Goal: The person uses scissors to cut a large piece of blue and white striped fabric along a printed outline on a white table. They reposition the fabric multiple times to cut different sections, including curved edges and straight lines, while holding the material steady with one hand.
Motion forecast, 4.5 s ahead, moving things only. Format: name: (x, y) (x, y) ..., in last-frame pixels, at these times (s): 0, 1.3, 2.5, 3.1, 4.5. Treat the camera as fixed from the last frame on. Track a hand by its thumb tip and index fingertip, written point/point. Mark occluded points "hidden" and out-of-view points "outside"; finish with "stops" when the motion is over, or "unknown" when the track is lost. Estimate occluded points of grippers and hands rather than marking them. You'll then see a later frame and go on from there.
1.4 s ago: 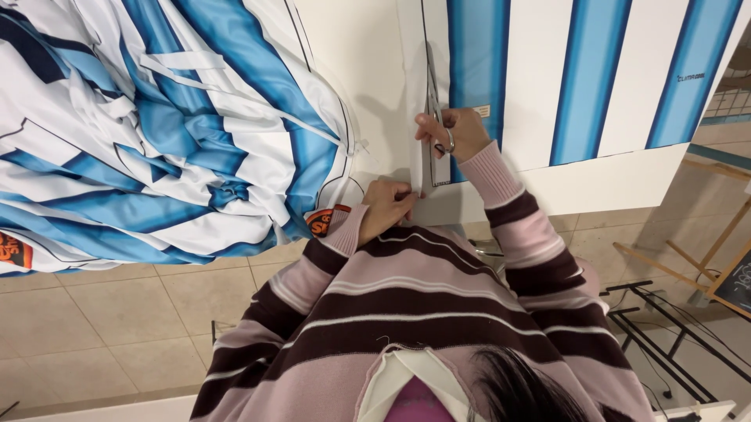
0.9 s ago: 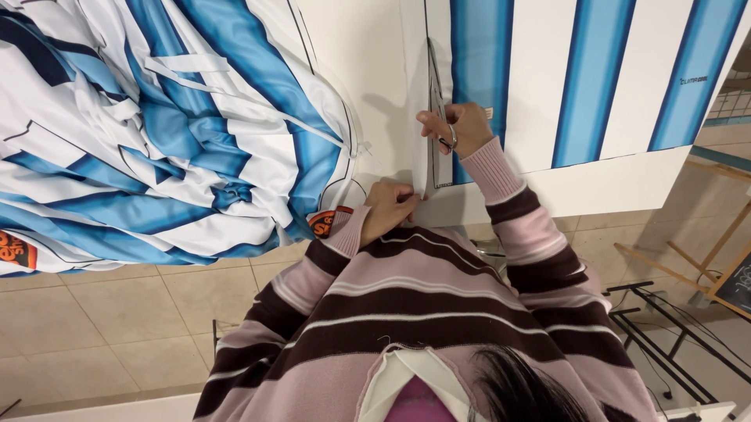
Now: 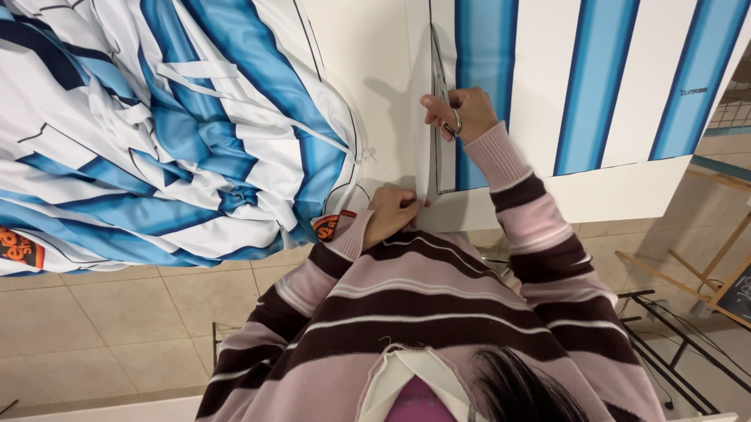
metal scissors: (442, 94) (441, 48) (447, 15) (446, 6) outside
right hand: (420, 97)/(435, 123) (417, 48)/(431, 84) (419, 17)/(431, 52) (418, 9)/(435, 46) outside/(428, 0)

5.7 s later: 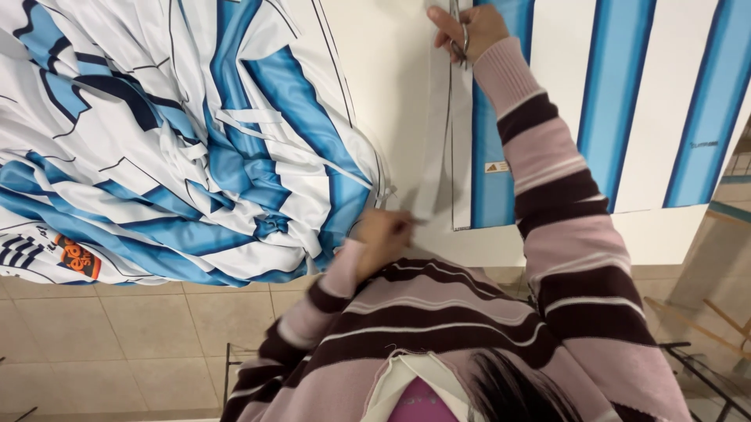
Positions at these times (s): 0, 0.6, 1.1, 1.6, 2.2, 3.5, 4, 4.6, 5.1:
metal scissors: (458, 21) (626, 156) (665, 15) (590, 151) (595, 182) (473, 211) (481, 208) (450, 191) (457, 191)
blue and white striped jersey front panel: (604, 100) (613, 20) outside outside (521, 66) stops
white fabric scrap: hidden hidden (343, 95) (355, 109) (386, 161) stops
left hand: (408, 228)/(420, 224) outside (365, 39)/outside (386, 180)/(380, 136) (363, 208)/(338, 175) (422, 212)/(420, 207) (421, 209)/(421, 206) (404, 196)/(409, 175) (407, 199)/(411, 186)
right hand: (430, 11)/(438, 37) (584, 156)/(651, 140) (611, 48)/(691, 0) (570, 161)/(596, 134) (567, 197)/(586, 182) (460, 230)/(468, 233) (468, 228)/(479, 231) (446, 211)/(453, 223) (449, 210)/(458, 215)

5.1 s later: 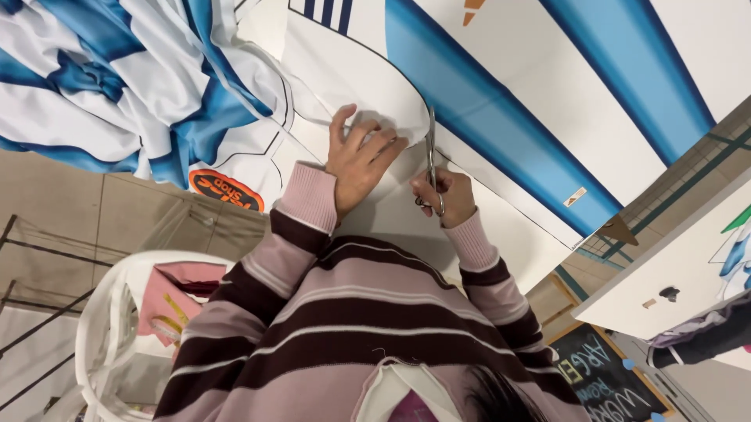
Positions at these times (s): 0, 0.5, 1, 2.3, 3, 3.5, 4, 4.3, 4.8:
metal scissors: (431, 162) (443, 166) (453, 158) (469, 152) (469, 139) (468, 127) (469, 124) (472, 122) (462, 105)
left hand: (389, 150)/(403, 137) (390, 152)/(403, 138) (395, 154)/(403, 146) (402, 158)/(408, 155) (403, 160)/(410, 156) (403, 168)/(416, 157) (404, 167)/(418, 156) (405, 170)/(420, 159) (408, 169)/(416, 164)
right hand: (415, 180)/(418, 188) (426, 189)/(434, 196) (439, 184)/(446, 193) (454, 179)/(466, 185) (454, 171)/(468, 172) (455, 160)/(467, 162) (457, 158)/(469, 159) (461, 156)/(472, 157) (452, 141)/(462, 139)

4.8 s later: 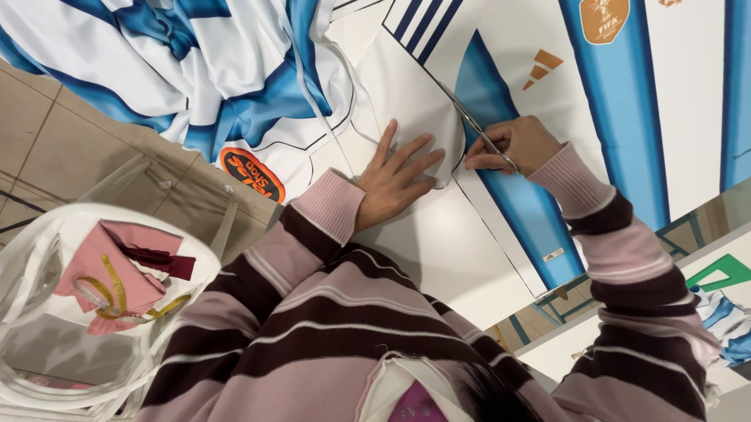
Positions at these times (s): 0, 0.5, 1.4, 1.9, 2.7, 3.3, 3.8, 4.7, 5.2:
metal scissors: (480, 131) (482, 124) (473, 111) (460, 96) (455, 93) (448, 83) (437, 74) (732, 15) (568, 237)
blue and white striped jersey front panel: (622, 103) (622, 103) (622, 103) (622, 103) (622, 103) (622, 103) (622, 103) (622, 103) (563, 185)
left hand: (421, 185)/(430, 181) (417, 186)/(430, 182) (421, 184)/(431, 180) (424, 185)/(429, 181) (427, 188)/(434, 182) (428, 191)/(436, 183) (431, 194)/(439, 184) (440, 188)/(451, 158) (455, 179)/(467, 158)
right hand: (468, 165)/(474, 162) (476, 162)/(485, 160) (467, 149)/(480, 146) (450, 138)/(459, 128) (445, 134)/(458, 127) (443, 129)/(456, 121) (429, 123)/(444, 112) (681, 32)/(735, 15) (547, 235)/(560, 241)

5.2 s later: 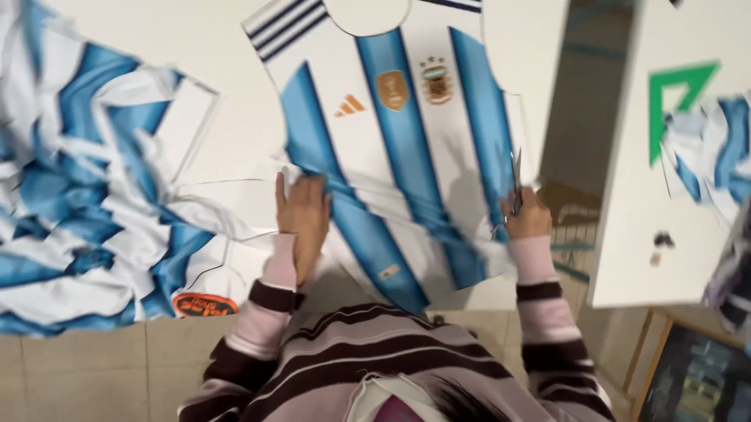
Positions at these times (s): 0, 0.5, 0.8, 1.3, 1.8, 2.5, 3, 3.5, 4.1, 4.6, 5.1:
metal scissors: (515, 193) (490, 241) (498, 301) (524, 378) outside (417, 176) (488, 150) (680, 221) (421, 92) outside (353, 54)
blue and white striped jersey front panel: (405, 152) (446, 221) (456, 243) (480, 312) (484, 314) hidden hidden hidden hidden hidden hidden
large blue and white striped fabric sheet: (88, 193) (88, 193) (88, 193) (88, 193) (88, 193) (88, 193) (88, 193) (88, 193) (2, 131) (19, 134) (111, 68)
white fabric scrap: (235, 205) (235, 205) (235, 205) (235, 205) (235, 205) (235, 205) (455, 143) (637, 190) (577, 197) stops
left hand: (331, 200)/(327, 181) (384, 220)/(388, 214) (403, 227)/(402, 222) (470, 232)/(474, 231) (432, 265)/(435, 266) (384, 253)/(388, 248) (311, 213)/(318, 198) (311, 154)/(285, 113) (175, 174)/(146, 144) (60, 141)/(10, 108) outside
right hand: (496, 204)/(512, 201) (490, 254)/(492, 250) (492, 300)/(500, 294) (531, 374)/(527, 373) outside (406, 197)/(425, 173) (497, 142)/(486, 148) (671, 213)/(675, 218) (419, 107)/(419, 92) (303, 24)/outside (362, 35)/(347, 40)

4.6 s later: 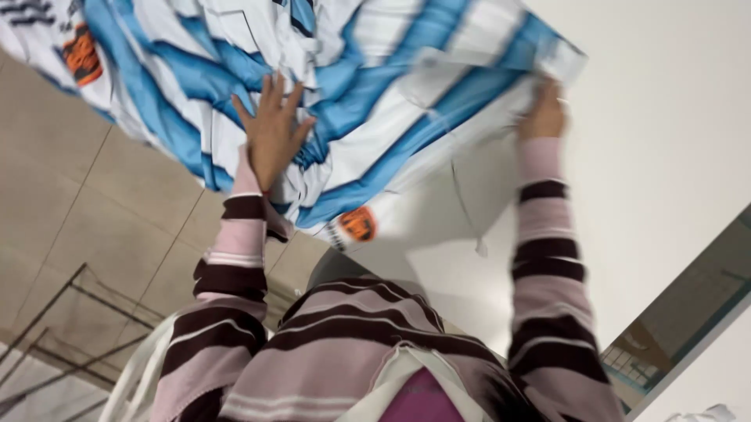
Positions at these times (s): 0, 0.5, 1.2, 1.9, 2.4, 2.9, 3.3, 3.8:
metal scissors: (540, 84) (556, 162) (491, 278) (646, 173) (558, 255) (578, 315) (552, 289) (630, 257)
large blue and white striped fabric sheet: (282, 94) (374, 79) (376, 67) (400, 87) (384, 86) (386, 156) (400, 167) (455, 136)
left hand: (314, 124)/(302, 87) (426, 8)/outside (442, 51)/(464, 35) outside (322, 78)/(324, 29) (273, 210)/(270, 168) (327, 102)/(329, 65) (446, 55)/(453, 33)
right hand: (526, 112)/(546, 78) (576, 154)/(558, 147) (489, 277)/(495, 272) (627, 187)/(651, 175) (542, 267)/(575, 256) (561, 318)/(590, 317) (539, 305)/(560, 295) (607, 264)/(631, 257)

